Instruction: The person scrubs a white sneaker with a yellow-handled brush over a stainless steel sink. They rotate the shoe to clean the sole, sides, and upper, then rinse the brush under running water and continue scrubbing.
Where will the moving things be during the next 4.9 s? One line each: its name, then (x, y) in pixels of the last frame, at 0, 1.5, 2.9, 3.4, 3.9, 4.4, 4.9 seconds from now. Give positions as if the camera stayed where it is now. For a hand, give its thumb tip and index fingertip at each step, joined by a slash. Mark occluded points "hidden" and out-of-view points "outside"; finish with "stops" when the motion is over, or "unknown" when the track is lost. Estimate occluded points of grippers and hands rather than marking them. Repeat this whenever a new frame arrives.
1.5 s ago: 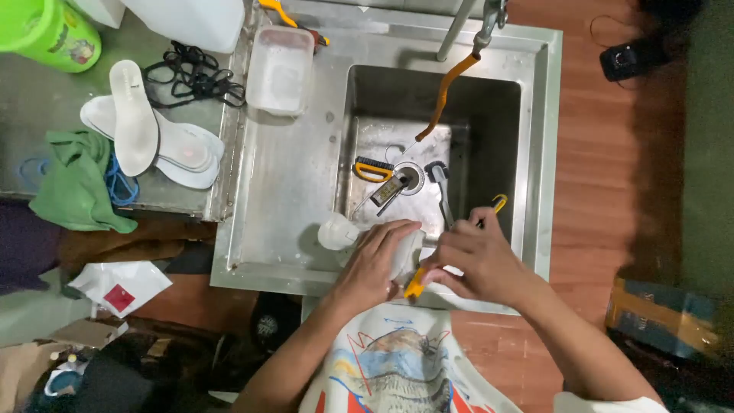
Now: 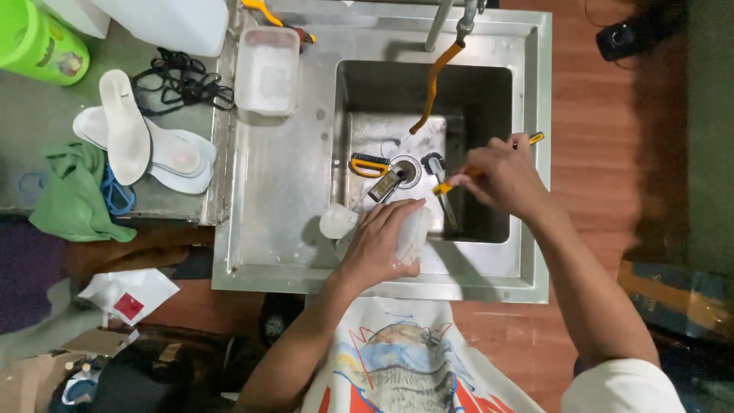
white sneaker: (407, 233) (358, 216) (334, 244) (334, 266) (331, 272) (339, 280) (337, 280)
slim yellow-handled brush: (479, 170) (398, 220) (383, 225) (392, 251) (361, 285) (382, 279) (384, 274)
left hand: (416, 265)/(421, 205) (356, 157)/(366, 162) (283, 196)/(311, 204) (316, 278)/(309, 253) (328, 302)/(316, 267) (332, 308)/(319, 270) (333, 308)/(320, 271)
right hand: (452, 181)/(464, 177) (368, 253)/(372, 216) (362, 255)/(378, 240) (391, 249)/(387, 244) (343, 286)/(348, 289) (366, 281)/(374, 279) (375, 272)/(378, 272)

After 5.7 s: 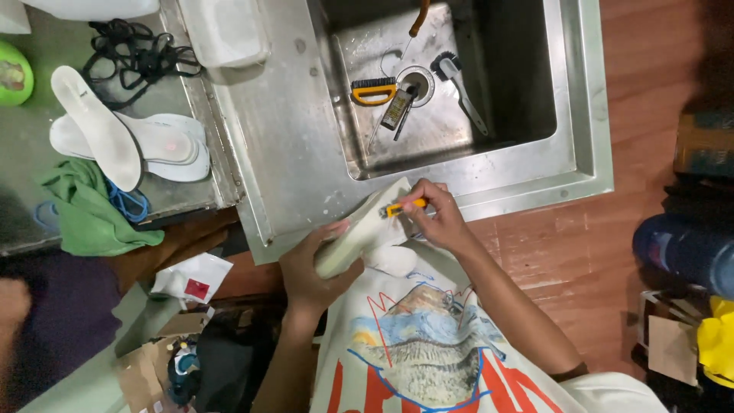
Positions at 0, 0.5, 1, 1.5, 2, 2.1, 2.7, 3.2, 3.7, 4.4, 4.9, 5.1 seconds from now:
white sneaker: (367, 231) (359, 226) (383, 221) (388, 219) (371, 221) (385, 232) (380, 229) (368, 228) (360, 226) (354, 219) (344, 186) (349, 180)
slim yellow-handled brush: (413, 204) (394, 222) (423, 215) (434, 220) (416, 216) (425, 189) (423, 185) (414, 183) (404, 183) (465, 149) (440, 176) (440, 180)
left hand: (365, 252)/(343, 226) (379, 247)/(351, 225) (414, 237)/(388, 210) (418, 235)/(387, 212) (402, 234)/(375, 209) (399, 231)/(371, 210) (387, 235)/(361, 213) (365, 233)/(344, 216) (347, 236)/(329, 218) (287, 250)/(256, 221) (339, 186)/(193, 142) (345, 164)/(204, 119)
right hand: (401, 205)/(403, 204) (369, 237)/(379, 228) (396, 235)/(405, 228) (405, 241)/(420, 232) (388, 236)/(399, 225) (397, 205)/(405, 196) (395, 195)/(404, 188) (394, 188)/(397, 185) (387, 187)/(388, 183) (456, 153)/(452, 159) (431, 186)/(441, 170) (426, 193)/(441, 172)

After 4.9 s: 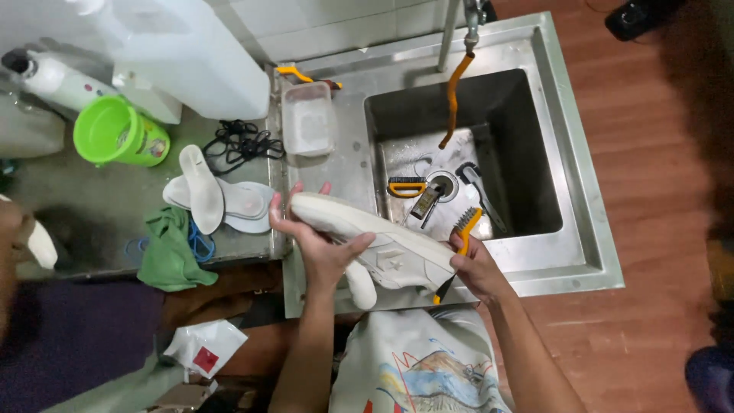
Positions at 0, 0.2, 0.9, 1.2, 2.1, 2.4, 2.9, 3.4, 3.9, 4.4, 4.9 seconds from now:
white sneaker: (378, 245) (382, 241) (414, 246) (407, 254) (414, 261) (419, 265) (418, 263) (421, 269) stops
slim yellow-handled brush: (459, 252) (458, 256) (444, 245) (471, 252) (507, 302) (528, 290) (523, 293) (500, 303) (492, 302) (481, 307) (465, 294)
left hand: (378, 235)/(279, 195) (384, 219)/(290, 180) (424, 260)/(404, 199) (446, 288)/(434, 259) (464, 309)/(461, 296) (467, 314)/(462, 289) (467, 308)/(466, 294) (449, 311)/(446, 300) (455, 314)/(436, 310) (447, 314)/(424, 310) (437, 312)/(412, 306)
right hand: (450, 260)/(460, 249) (446, 265)/(459, 250) (416, 281)/(428, 249) (445, 277)/(460, 261) (469, 315)/(486, 313) (483, 301)/(508, 300) (492, 295)/(509, 297) (472, 306)/(488, 305) (462, 306)/(477, 303) (455, 311)/(465, 310) (440, 298)/(446, 299)

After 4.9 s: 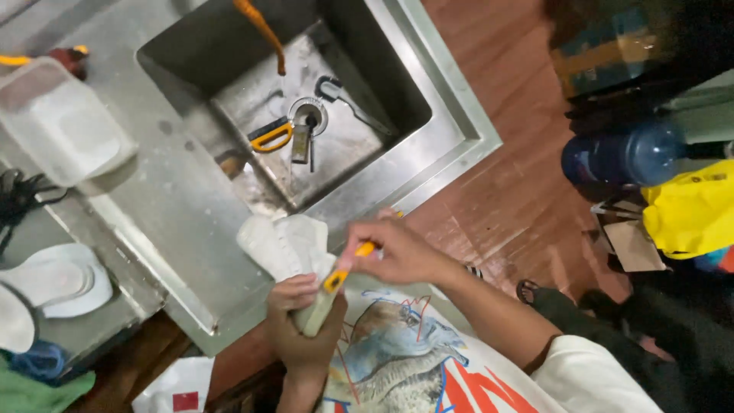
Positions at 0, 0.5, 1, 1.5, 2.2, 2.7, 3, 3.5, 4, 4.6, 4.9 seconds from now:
white sneaker: (298, 259) (302, 253) (305, 248) (310, 247) (300, 247) (201, 262) (162, 238) (161, 240) (160, 242) (131, 260) (121, 263)
slim yellow-handled brush: (362, 250) (361, 237) (364, 235) (365, 234) (369, 230) (351, 183) (319, 140) (283, 72) (278, 99) (88, 125) (131, 109)
left hand: (340, 290)/(311, 303) (333, 285)/(301, 296) (338, 282)/(306, 288) (342, 279)/(310, 284) (333, 281)/(311, 282) (219, 287)/(189, 301) (188, 252)/(159, 264) unknown
right hand: (340, 270)/(346, 265) (337, 242)/(345, 246) (340, 237)/(348, 243) (343, 235)/(351, 241) (349, 228)/(356, 233) (363, 199)/(349, 173) (324, 153)/(316, 133) (299, 99)/(290, 84) (293, 113)/(282, 101) (100, 118)/(105, 121) (143, 114)/(140, 106)

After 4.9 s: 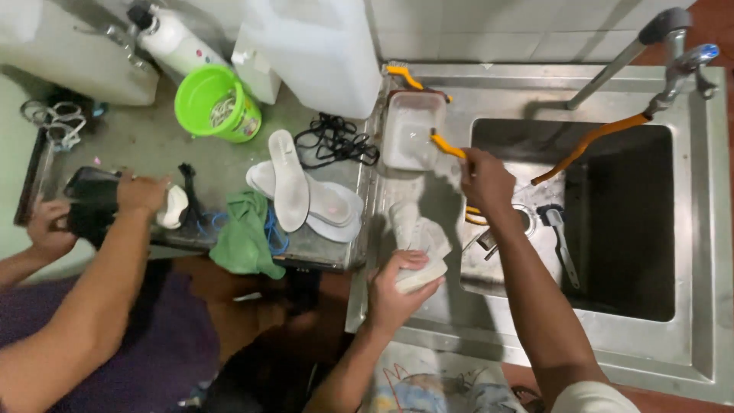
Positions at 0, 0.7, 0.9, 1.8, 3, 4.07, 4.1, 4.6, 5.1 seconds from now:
white sneaker: (419, 249) (461, 237) (468, 248) (469, 251) (473, 257) (471, 263) (470, 262) (465, 264) (454, 276)
slim yellow-handled brush: (456, 153) (535, 246) (543, 261) (551, 277) (535, 285) (509, 307) (511, 300) (501, 299) (500, 282)
left hand: (442, 280)/(419, 269) (498, 266)/(487, 257) (501, 272)/(491, 262) (510, 291)/(506, 269) (500, 299)/(480, 293) (494, 300)/(471, 285) (495, 299)/(470, 285) (480, 305)/(457, 298) (458, 310)/(441, 311)
right hand: (463, 161)/(460, 153) (547, 248)/(541, 254) (539, 251)/(537, 264) (539, 270)/(545, 283) (522, 281)/(528, 291) (496, 294)/(502, 301) (494, 298)/(498, 303) (482, 294)/(486, 300) (497, 274)/(494, 288)

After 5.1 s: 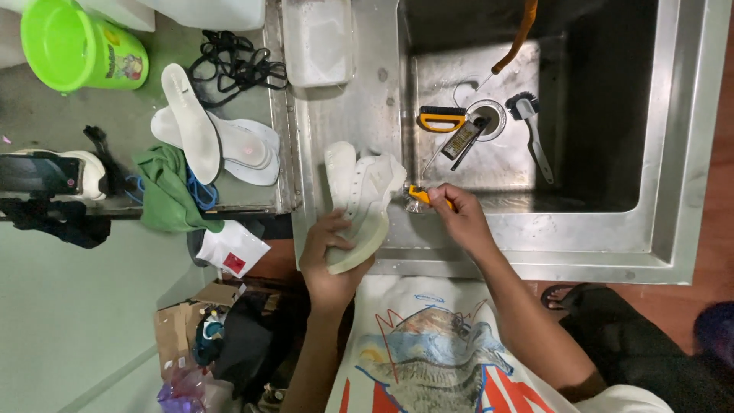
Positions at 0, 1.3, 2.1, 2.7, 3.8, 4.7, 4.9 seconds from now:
white sneaker: (364, 206) (347, 214) (350, 212) (350, 210) (350, 209) (348, 208) (343, 207)
slim yellow-handled brush: (435, 200) (396, 213) (383, 226) (389, 201) (379, 233) (381, 220) (367, 236)
left hand: (373, 242)/(349, 248) (350, 256)/(328, 245) (354, 257)/(335, 244) (351, 251)/(335, 235) (344, 254)/(332, 235) (340, 255)/(323, 236) (335, 254)/(317, 238)
right hand: (431, 191)/(430, 207) (383, 209)/(392, 221) (371, 238)/(375, 238) (376, 212)/(378, 214) (364, 240)/(370, 241) (375, 221)/(378, 227) (360, 234)/(366, 243)

